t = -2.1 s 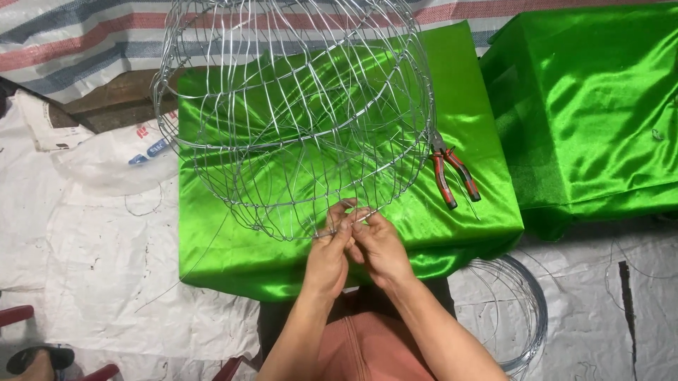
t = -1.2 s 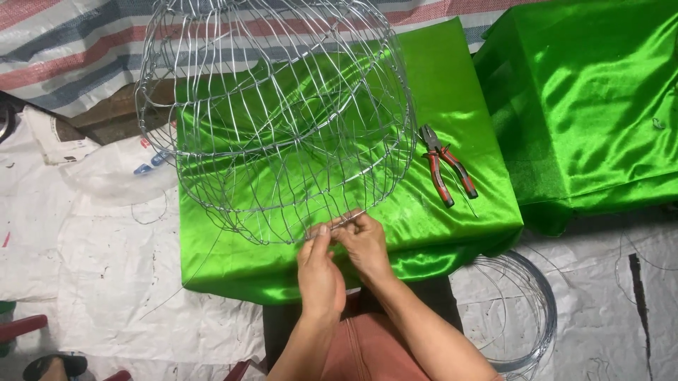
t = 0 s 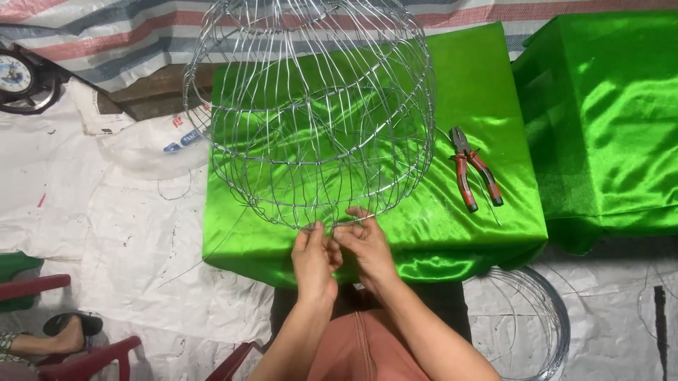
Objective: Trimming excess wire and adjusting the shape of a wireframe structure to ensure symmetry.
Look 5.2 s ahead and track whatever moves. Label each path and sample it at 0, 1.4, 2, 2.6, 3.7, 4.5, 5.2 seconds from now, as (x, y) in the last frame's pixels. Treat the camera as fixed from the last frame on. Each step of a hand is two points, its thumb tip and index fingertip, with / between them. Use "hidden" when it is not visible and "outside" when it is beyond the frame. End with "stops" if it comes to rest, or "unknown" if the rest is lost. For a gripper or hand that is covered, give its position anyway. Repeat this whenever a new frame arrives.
left hand: (319, 221)/(323, 232) (330, 233)/(355, 243) (336, 237)/(332, 236) (334, 230)/(341, 236) (338, 225)/(342, 224) (343, 228)/(345, 237) (343, 237)/(343, 225)
right hand: (335, 232)/(348, 209) (350, 227)/(362, 211) (353, 229)/(364, 213) (346, 227)/(364, 214) (352, 223)/(364, 215) (350, 216)/(337, 209) (353, 237)/(352, 238)

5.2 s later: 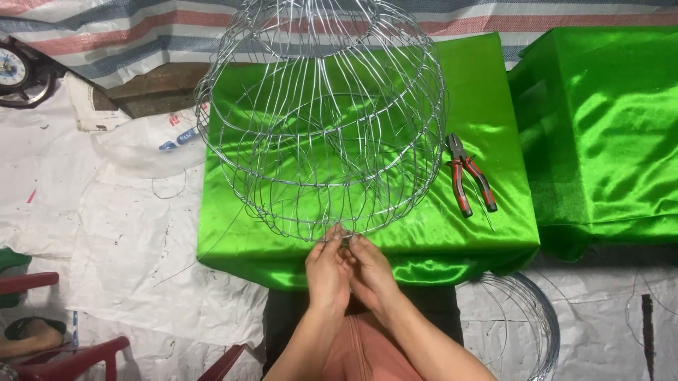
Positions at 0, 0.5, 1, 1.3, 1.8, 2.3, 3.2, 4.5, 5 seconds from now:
left hand: (339, 238)/(339, 227) (332, 241)/(321, 232) (325, 231)/(324, 232) (335, 226)/(330, 221) (345, 230)/(336, 230) (334, 226)/(330, 217) (339, 222)/(338, 216) (342, 230)/(343, 232) (343, 226)/(345, 230)
right hand: (349, 238)/(348, 240) (343, 245)/(343, 241) (354, 230)/(352, 232) (360, 225)/(357, 230) (366, 228)/(362, 229) (379, 228)/(372, 228) (381, 231)/(375, 227) (359, 229)/(361, 231) (366, 225)/(366, 229)

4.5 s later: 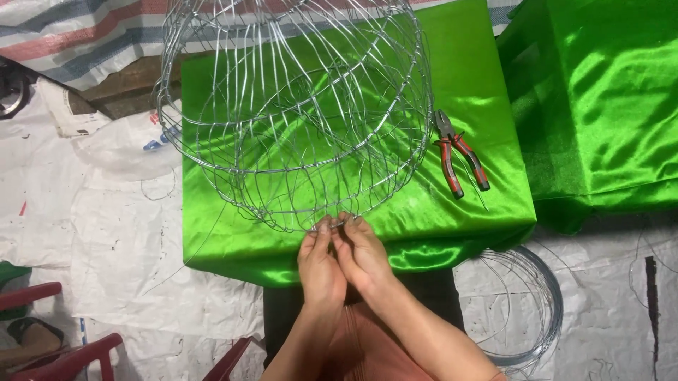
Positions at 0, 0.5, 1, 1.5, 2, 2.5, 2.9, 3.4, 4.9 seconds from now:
left hand: (326, 224)/(328, 225) (326, 220)/(328, 225) (326, 222)/(322, 227) (330, 222)/(317, 219) (333, 223)/(309, 217) (330, 226)/(303, 221) (333, 220)/(316, 216) (330, 237)/(309, 231) (348, 237)/(340, 209)

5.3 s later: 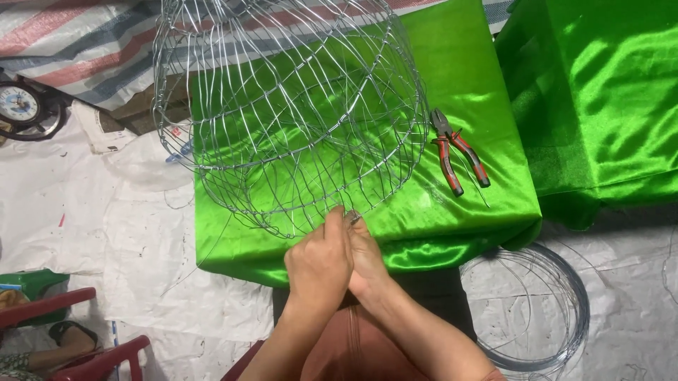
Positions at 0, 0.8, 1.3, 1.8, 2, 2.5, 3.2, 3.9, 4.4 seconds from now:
silver wire cage frame: (291, 108) (290, 116) (293, 120) (293, 121) (297, 119) (295, 123) (297, 126) (297, 124) (293, 118)
left hand: (345, 221)/(337, 213) (326, 267)/(327, 257) (347, 253)/(320, 251) (343, 247)/(332, 233) (339, 232)/(335, 238) (318, 239)/(330, 242) (326, 239)/(314, 229) (321, 240)/(308, 231) (321, 240)/(319, 235)
right hand: (334, 222)/(345, 224) (338, 227)/(339, 226) (337, 231)/(341, 232) (337, 229)/(343, 238) (343, 225)/(344, 233) (337, 231)/(338, 235) (348, 229)/(346, 236) (346, 230)/(345, 236) (357, 224)/(353, 229)

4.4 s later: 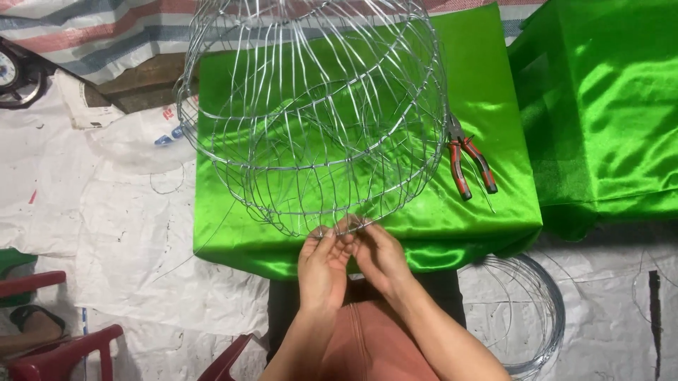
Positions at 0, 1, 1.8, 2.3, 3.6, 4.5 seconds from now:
silver wire cage frame: (314, 108) (311, 112) (312, 116) (316, 115) (310, 111) (320, 124)
red and black pliers: (466, 152) (466, 152) (466, 152) (466, 152) (462, 150) (392, 282)
left hand: (330, 232)/(329, 227) (335, 236)/(331, 235) (336, 242)/(328, 239) (345, 242)/(340, 237) (341, 237)/(334, 235) (347, 235)/(344, 226)
right hand: (366, 220)/(362, 224) (359, 210)/(342, 209) (348, 220)/(353, 226) (358, 214)/(364, 218) (454, 167)/(468, 178) (402, 318)/(397, 303)

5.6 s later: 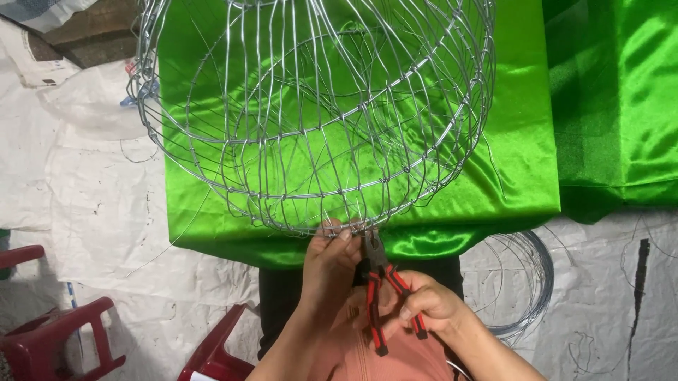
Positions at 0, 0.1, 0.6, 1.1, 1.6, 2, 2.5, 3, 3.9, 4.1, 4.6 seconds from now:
silver wire cage frame: (314, 97) (314, 95) (311, 96) (312, 99) (309, 101) (307, 101) (303, 103) (300, 103) (303, 104) (303, 105) (296, 109)
left hand: (349, 233)/(342, 228) (348, 232)/(341, 226) (348, 231)/(340, 232) (352, 233)/(357, 226) (348, 234)/(351, 227) (346, 235)/(345, 229) (350, 236)/(346, 237) (348, 236)/(352, 228) (353, 234)/(349, 246) (355, 236)/(346, 251) (352, 235)/(355, 232)
right hand: (407, 318)/(389, 306) (403, 319)/(388, 304) (396, 314)/(364, 306) (401, 316)/(387, 304) (401, 318)/(389, 307) (401, 314)/(389, 302) (397, 313)/(406, 304) (396, 316)/(365, 310) (401, 313)/(400, 299) (397, 313)/(359, 300) (383, 314)/(383, 305)

